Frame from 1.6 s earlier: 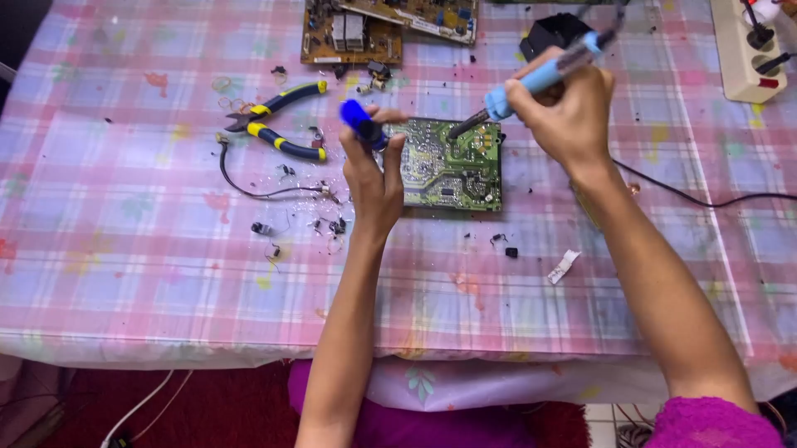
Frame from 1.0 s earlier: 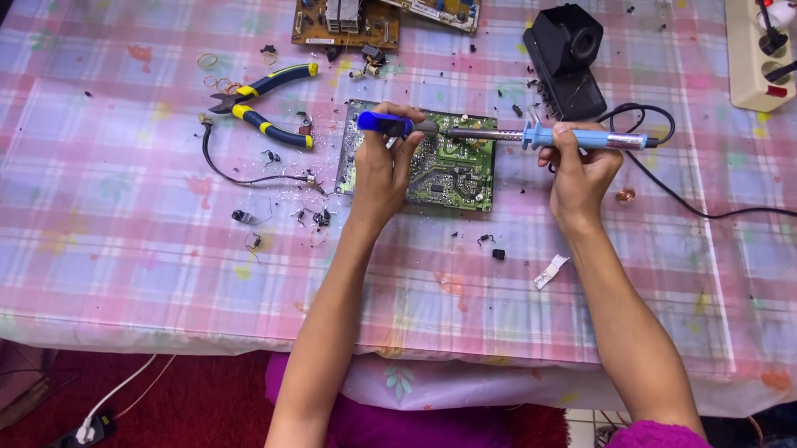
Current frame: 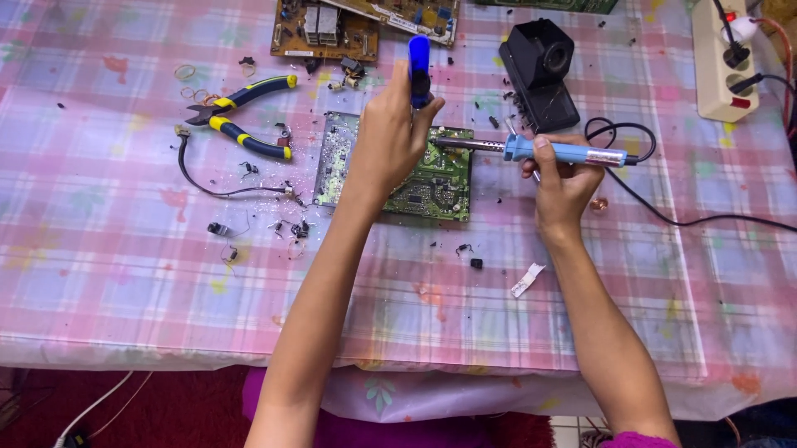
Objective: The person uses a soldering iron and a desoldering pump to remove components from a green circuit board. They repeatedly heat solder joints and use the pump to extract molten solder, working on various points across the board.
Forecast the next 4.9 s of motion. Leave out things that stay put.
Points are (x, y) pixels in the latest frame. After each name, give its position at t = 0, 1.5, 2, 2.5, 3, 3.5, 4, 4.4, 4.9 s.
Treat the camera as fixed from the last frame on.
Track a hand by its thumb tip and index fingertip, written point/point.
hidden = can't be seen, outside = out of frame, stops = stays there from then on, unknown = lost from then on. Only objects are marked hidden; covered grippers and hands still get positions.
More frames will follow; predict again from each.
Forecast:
light blue soldering iron: (536, 149) (513, 135) (496, 118) (464, 221) (468, 102) (448, 94) (440, 71) (421, 57) (418, 60)
blue desoldering pump: (420, 82) (353, 114) (338, 113) (339, 113) (334, 115) (333, 118) (299, 129) (294, 140) (309, 135)
left hand: (439, 99)/(423, 76) (375, 121)/(354, 101) (361, 118)/(342, 102) (363, 118)/(344, 104) (357, 118)/(339, 103) (356, 120)/(337, 105) (321, 122)/(310, 111) (283, 140)/(321, 163) (309, 136)/(329, 166)
right hand: (539, 137)/(543, 143) (511, 127)/(518, 127) (485, 104)/(493, 112) (453, 220)/(457, 211) (455, 97)/(462, 97) (437, 96)/(449, 85) (433, 81)/(427, 67) (409, 74)/(417, 60) (407, 72)/(409, 64)

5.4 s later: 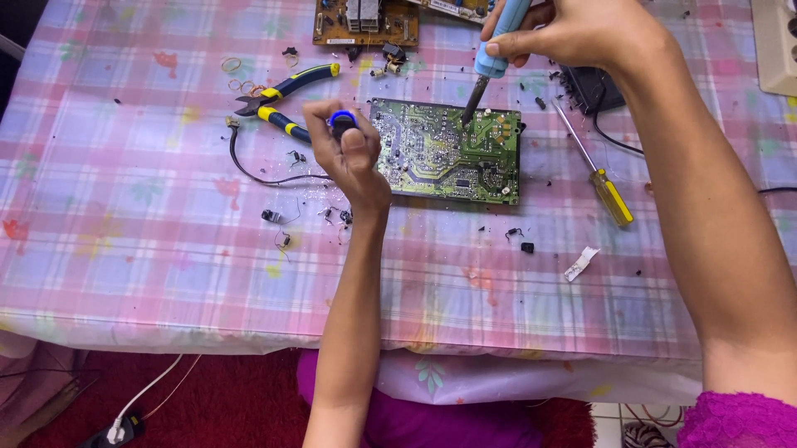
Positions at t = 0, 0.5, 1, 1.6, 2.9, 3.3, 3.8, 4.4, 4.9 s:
light blue soldering iron: (499, 40) (502, 36) (530, 53) (580, 129) (589, 128) (592, 127) (586, 132) (573, 138) (517, 201)
blue desoldering pump: (344, 127) (342, 124) (371, 102) (427, 106) (470, 78) (436, 106) (421, 109) (406, 107) (401, 105)
left hand: (349, 128)/(351, 124) (351, 128)/(328, 153) (401, 101)/(372, 70) (455, 115)/(439, 95) (484, 95)/(474, 68) (455, 113)/(448, 96) (445, 117)/(437, 101) (428, 117)/(415, 96) (426, 115)/(411, 96)
right hand: (492, 52)/(484, 42) (491, 41)/(492, 34) (509, 51)/(521, 57) (583, 114)/(580, 117) (593, 114)/(590, 119) (593, 110)/(590, 113) (590, 116)/(588, 118) (578, 126)/(581, 132) (499, 206)/(501, 200)

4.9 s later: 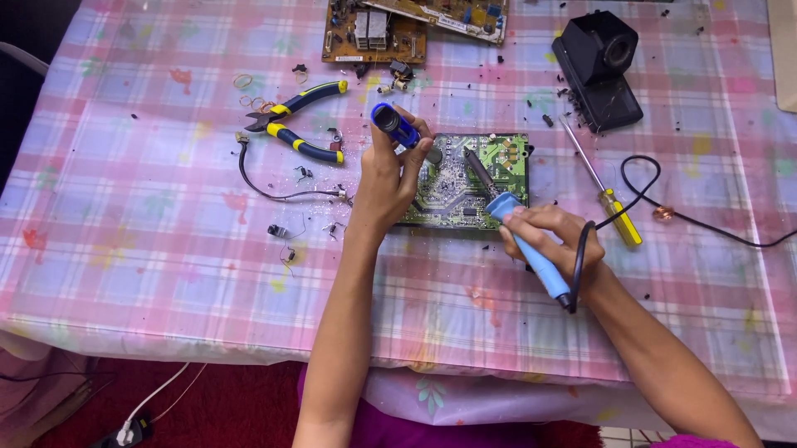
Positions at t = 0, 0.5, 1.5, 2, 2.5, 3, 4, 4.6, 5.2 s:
light blue soldering iron: (518, 225) (495, 236) (510, 227) (508, 227) (508, 227) (529, 215) (542, 210) (547, 209) (553, 204)
blue desoldering pump: (402, 131) (402, 131) (337, 149) (336, 152) (331, 150) (395, 122) (419, 134) (432, 135) (426, 112)
left hand: (427, 140)/(412, 122) (427, 140)/(411, 122) (333, 145)/(371, 169) (337, 153)/(325, 145) (329, 158)/(301, 181) (421, 134)/(399, 105) (440, 144)/(422, 121) (454, 146)/(440, 122) (446, 127)/(436, 109)
right hand: (501, 230)/(502, 224) (480, 246)/(482, 240) (492, 232)/(496, 227) (493, 233)/(495, 228) (493, 232)/(497, 230) (515, 212)/(521, 213) (530, 201)/(535, 202) (533, 200)/(538, 201) (541, 193)/(544, 195)

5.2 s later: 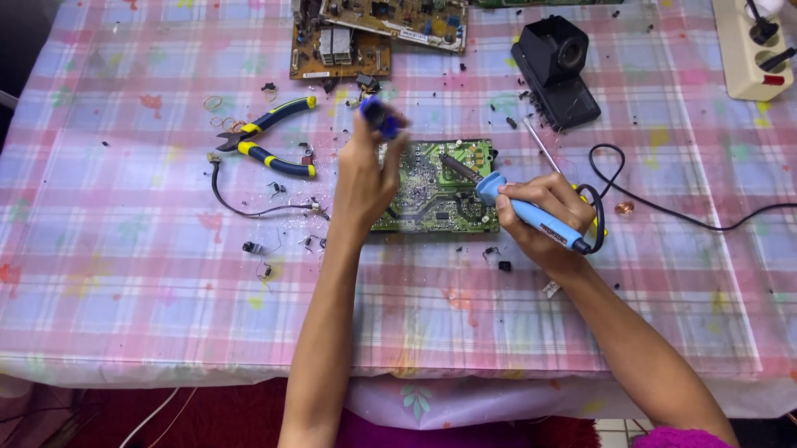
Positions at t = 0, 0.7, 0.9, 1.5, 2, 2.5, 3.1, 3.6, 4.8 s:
light blue soldering iron: (513, 202) (504, 204) (503, 203) (459, 75) (445, 71) (445, 74) (433, 78) (442, 70) (474, 77)
blue desoldering pump: (385, 122) (353, 144) (355, 145) (356, 144) (356, 142) (352, 144) (328, 156) (301, 167) (350, 147)
left hand: (406, 135)/(394, 118) (376, 151)/(358, 131) (380, 152)/(360, 132) (381, 156)/(362, 136) (381, 155)/(359, 133) (378, 153)/(355, 134) (348, 151)/(336, 141) (303, 186)/(319, 172) (377, 154)/(351, 133)
right hand: (500, 192)/(504, 194) (492, 196)/(495, 196) (488, 194)/(493, 193) (452, 69)/(466, 85) (437, 74)/(440, 77) (433, 85)/(439, 85) (433, 101)/(441, 87) (434, 91)/(437, 72) (460, 78)/(481, 85)

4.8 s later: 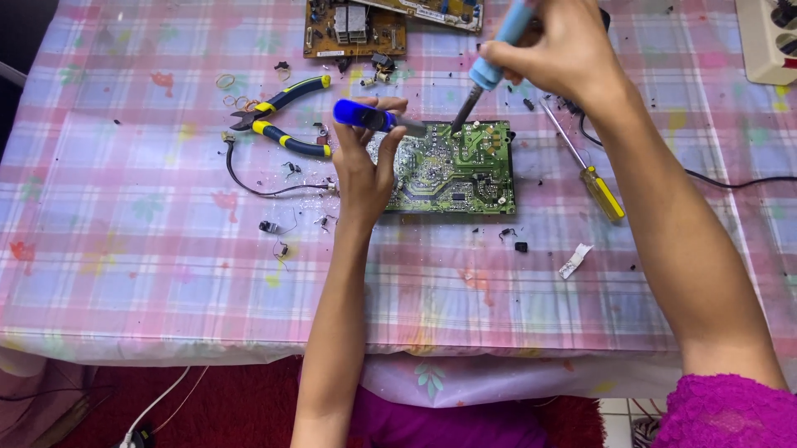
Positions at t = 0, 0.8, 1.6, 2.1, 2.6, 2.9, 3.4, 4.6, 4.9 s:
light blue soldering iron: (501, 50) (576, 131) (557, 127) (494, 62) (477, 52) (478, 47) (527, 52) (579, 134) (578, 134)
blue desoldering pump: (375, 119) (391, 119) (396, 118) (397, 119) (392, 117) (393, 116) (394, 118) (414, 124) (447, 101)
left hand: (401, 127)/(376, 104) (412, 128)/(391, 105) (420, 132)/(399, 110) (420, 131)/(399, 108) (415, 128)/(395, 108) (414, 129)/(393, 106) (415, 131)/(393, 107) (433, 132)/(417, 110) (459, 119)/(451, 101)
right hand: (485, 50)/(508, 58) (573, 117)/(575, 118) (545, 112)/(551, 117) (471, 76)/(478, 64) (463, 64)/(468, 56) (463, 57)/(468, 51) (514, 51)/(514, 55) (576, 120)/(579, 123) (577, 120)/(581, 122)

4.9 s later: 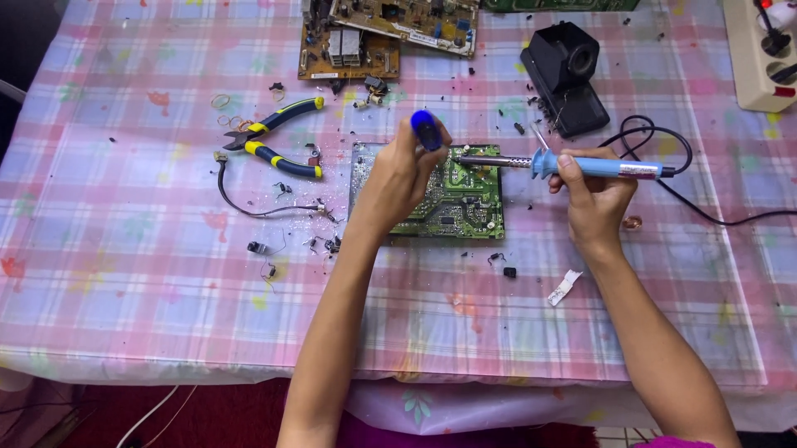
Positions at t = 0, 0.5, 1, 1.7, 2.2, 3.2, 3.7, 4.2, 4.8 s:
light blue soldering iron: (563, 165) (562, 164) (562, 165) (561, 163) (561, 164) (543, 173) (469, 106) (455, 82) (456, 75)
blue desoldering pump: (430, 134) (312, 131) (343, 157) (336, 163) (339, 167) (378, 147) stops
left hand: (443, 152)/(433, 134) (337, 124)/(314, 109) (356, 157)/(354, 172) (343, 155)/(312, 170) (343, 167)/(314, 187) (405, 148)/(378, 133) (403, 149)/(380, 138) (401, 151)/(376, 131) (403, 151)/(376, 133)
right hand: (561, 152)/(565, 154) (559, 151)/(562, 153) (560, 153)/(562, 153) (558, 150)/(562, 153) (558, 151)/(562, 152) (537, 164)/(539, 162) (443, 106)/(474, 119) (441, 96)/(444, 91) (438, 99)/(448, 95)

